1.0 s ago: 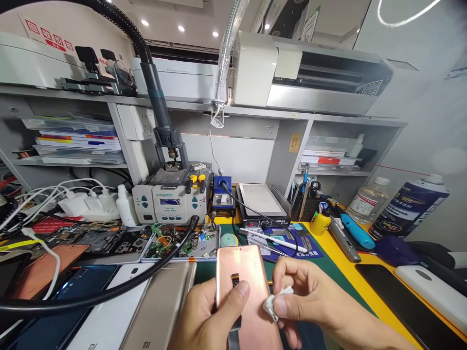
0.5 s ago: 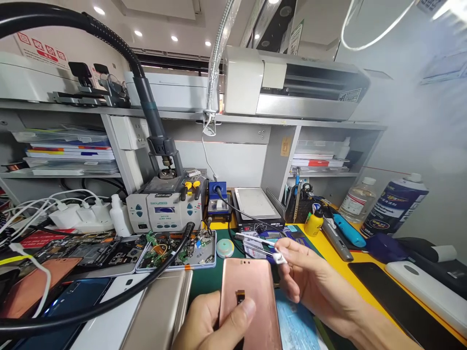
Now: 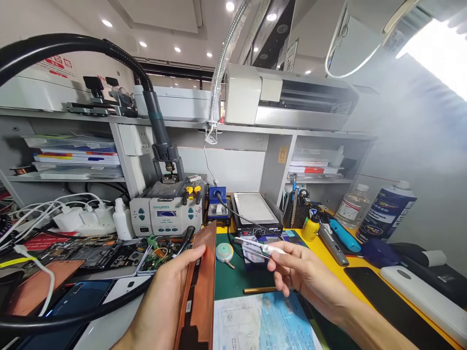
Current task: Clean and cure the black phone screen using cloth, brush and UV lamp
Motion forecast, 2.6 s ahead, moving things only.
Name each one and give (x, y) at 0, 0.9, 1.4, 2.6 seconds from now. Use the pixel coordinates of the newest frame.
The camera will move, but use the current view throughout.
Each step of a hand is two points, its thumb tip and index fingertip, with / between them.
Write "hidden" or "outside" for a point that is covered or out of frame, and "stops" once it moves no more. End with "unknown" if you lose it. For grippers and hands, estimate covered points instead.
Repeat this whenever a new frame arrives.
black phone screen with copper back: hidden (145, 299) (162, 286) (210, 286)
small white cleaning cloth: (273, 251) (220, 288) hidden (261, 296)
right hand: (269, 253)/(267, 256) (215, 276)/(225, 319) outside (261, 285)/(270, 290)

